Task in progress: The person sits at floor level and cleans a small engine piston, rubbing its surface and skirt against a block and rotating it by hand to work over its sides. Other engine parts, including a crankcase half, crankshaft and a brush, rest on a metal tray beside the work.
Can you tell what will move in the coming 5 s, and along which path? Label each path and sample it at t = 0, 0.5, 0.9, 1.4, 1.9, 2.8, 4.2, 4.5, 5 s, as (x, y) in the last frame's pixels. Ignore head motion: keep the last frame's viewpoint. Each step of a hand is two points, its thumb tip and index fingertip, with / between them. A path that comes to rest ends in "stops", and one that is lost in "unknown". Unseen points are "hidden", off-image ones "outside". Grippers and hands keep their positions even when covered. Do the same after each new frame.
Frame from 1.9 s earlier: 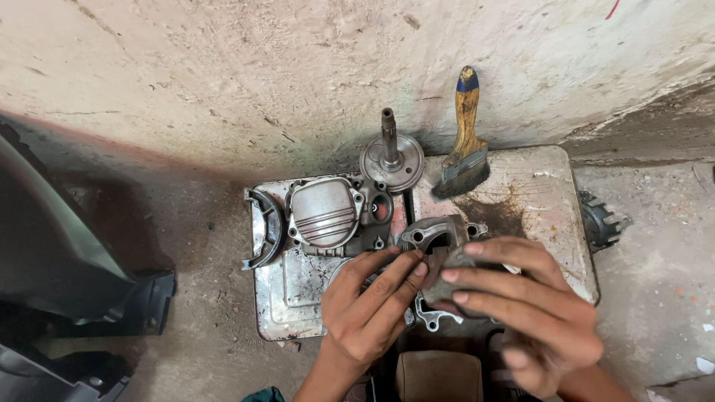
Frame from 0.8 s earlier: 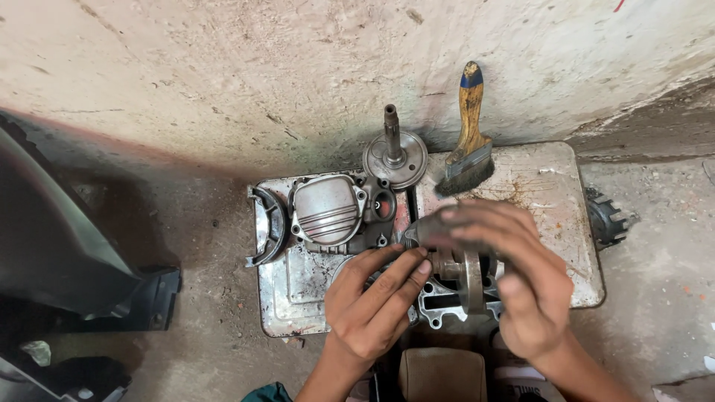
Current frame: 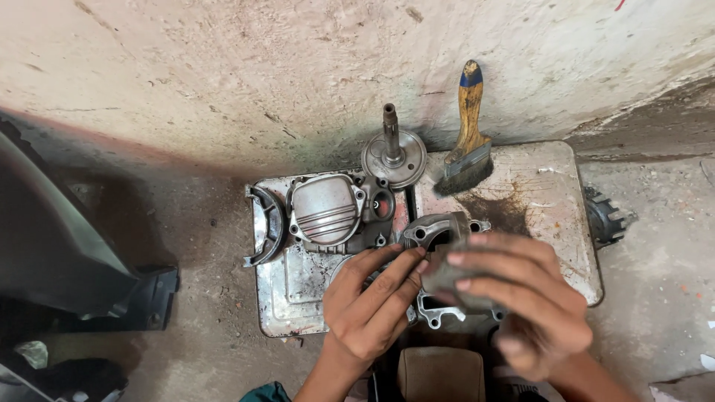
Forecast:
grey-brown sandpaper piece: (452, 272) (449, 252) (452, 284) (445, 259) (440, 238) (439, 231) (455, 212) (455, 236) (455, 209)
steel pulley disc with shaft: (458, 257) (465, 277) (460, 254) (462, 281) (460, 276) (461, 269) stops
right hand: (504, 344)/(465, 275) (488, 302)/(464, 256) (487, 342)/(467, 286) (504, 309)/(463, 264) (491, 279)/(464, 238) (489, 279)/(460, 231) (508, 273)/(483, 211) (511, 296)/(478, 234) (506, 279)/(480, 209)

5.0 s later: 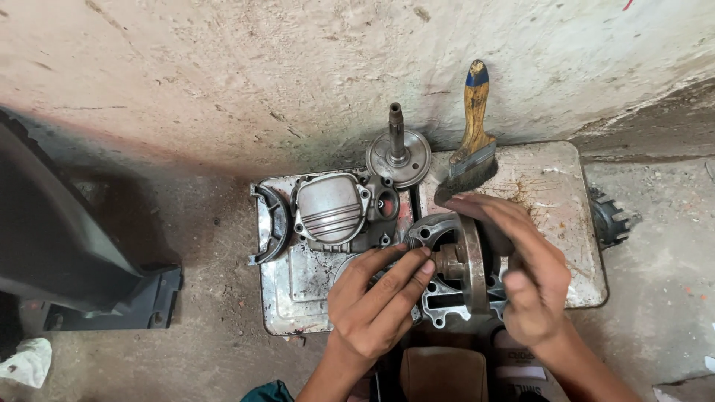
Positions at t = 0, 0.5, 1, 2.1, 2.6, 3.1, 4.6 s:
grey-brown sandpaper piece: (458, 205) (455, 205) (473, 231) (449, 265) (446, 238) (447, 210) (459, 225)
right hand: (510, 274)/(482, 206) (513, 283)/(477, 205) (524, 308)/(494, 238) (497, 350)/(456, 271) (503, 292)/(461, 243) (505, 260)/(470, 208) (503, 308)/(480, 241)

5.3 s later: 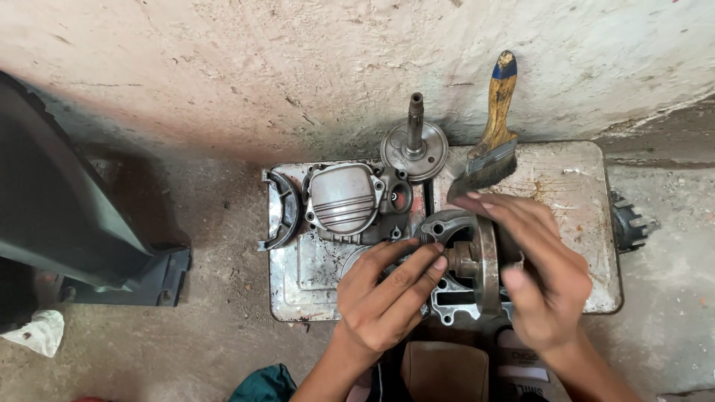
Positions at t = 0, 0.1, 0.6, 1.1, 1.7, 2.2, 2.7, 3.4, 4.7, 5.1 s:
grey-brown sandpaper piece: (467, 201) (477, 220) (480, 249) (473, 217) (480, 226) (480, 239) (471, 209) (474, 212) (469, 227) (471, 247)
right hand: (507, 263)/(490, 205) (524, 312)/(499, 242) (528, 338)/(498, 259) (518, 286)/(495, 229) (532, 323)/(500, 245) (536, 323)/(504, 250) (519, 271)/(495, 215) (539, 280)/(496, 226) (543, 301)/(491, 239) (557, 327)/(490, 266)

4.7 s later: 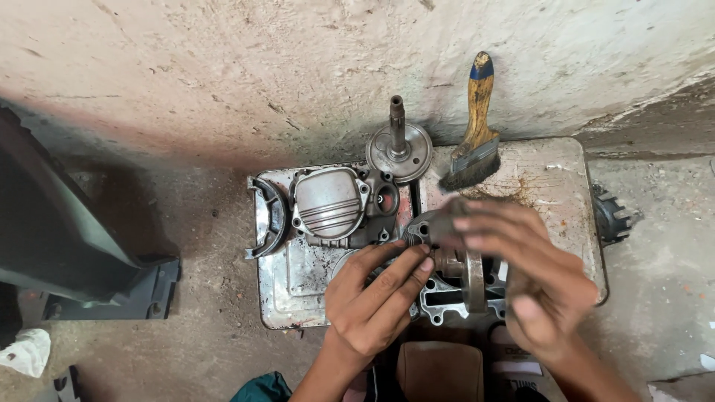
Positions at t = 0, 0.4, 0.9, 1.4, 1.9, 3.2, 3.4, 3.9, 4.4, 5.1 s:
grey-brown sandpaper piece: (450, 224) (453, 244) (456, 262) (454, 251) (451, 234) (456, 238) (461, 254) (448, 220) (453, 236) (443, 221)
right hand: (522, 294)/(472, 236) (535, 319)/(473, 263) (527, 328)/(475, 276) (520, 286)/(474, 261) (502, 267)/(470, 244) (496, 283)/(476, 249) (523, 298)/(481, 266) (495, 260)/(471, 229) (520, 292)/(477, 252) (500, 264)/(466, 233)

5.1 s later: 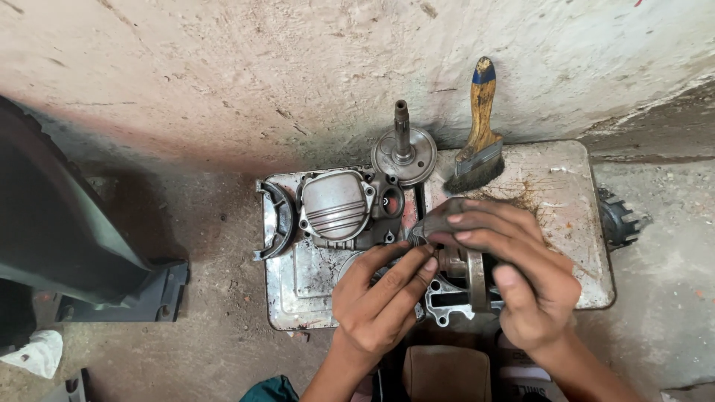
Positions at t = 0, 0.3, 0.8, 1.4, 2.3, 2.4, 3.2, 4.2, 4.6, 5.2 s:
grey-brown sandpaper piece: (445, 223) (453, 262) (452, 229) (454, 267) (454, 263) (452, 253) (442, 232) (451, 271) (451, 265) (449, 248)
right hand: (500, 264)/(467, 235) (519, 304)/(471, 274) (511, 269)/(475, 238) (508, 303)/(470, 271) (512, 287)/(475, 273) (507, 286)/(474, 265) (477, 270)/(463, 240) (498, 296)/(470, 274) (496, 302)/(468, 266) (484, 281)/(465, 260)

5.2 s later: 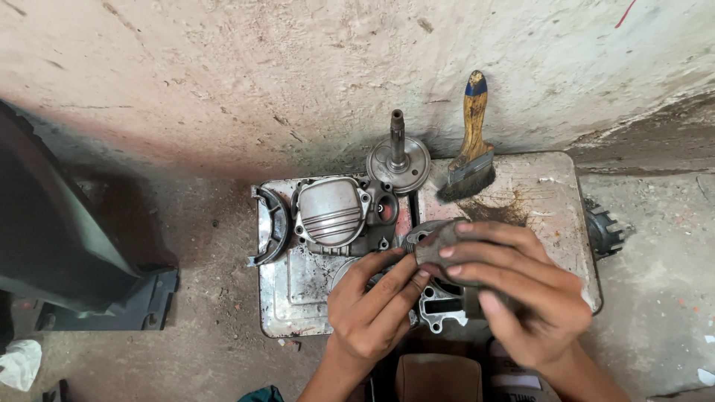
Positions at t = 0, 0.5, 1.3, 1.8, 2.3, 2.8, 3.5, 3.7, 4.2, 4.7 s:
grey-brown sandpaper piece: (445, 251) (449, 274) (449, 260) (449, 256) (455, 273) (483, 300) (476, 303) (477, 299) (481, 293) (516, 282)
steel pulley disc with shaft: (464, 280) (458, 257) (462, 269) (465, 272) (464, 259) (466, 285) (459, 282) (461, 287) (464, 285) (478, 283)
left hand: (413, 290)/(420, 267) (415, 287)/(417, 268) (416, 287)/(418, 268) (418, 283)/(420, 267) (417, 288)/(422, 270) (431, 302)/(441, 289) (441, 308)/(425, 281) (443, 304)/(427, 277) (446, 302)/(426, 277) (448, 290)/(437, 267)
right hand: (479, 283)/(460, 263) (487, 303)/(462, 288) (508, 304)/(467, 272) (493, 293)/(466, 265) (492, 298)/(469, 282) (527, 349)/(494, 321) (517, 356)/(481, 327) (510, 345)/(483, 321) (510, 339)/(487, 310) (535, 308)/(519, 296)

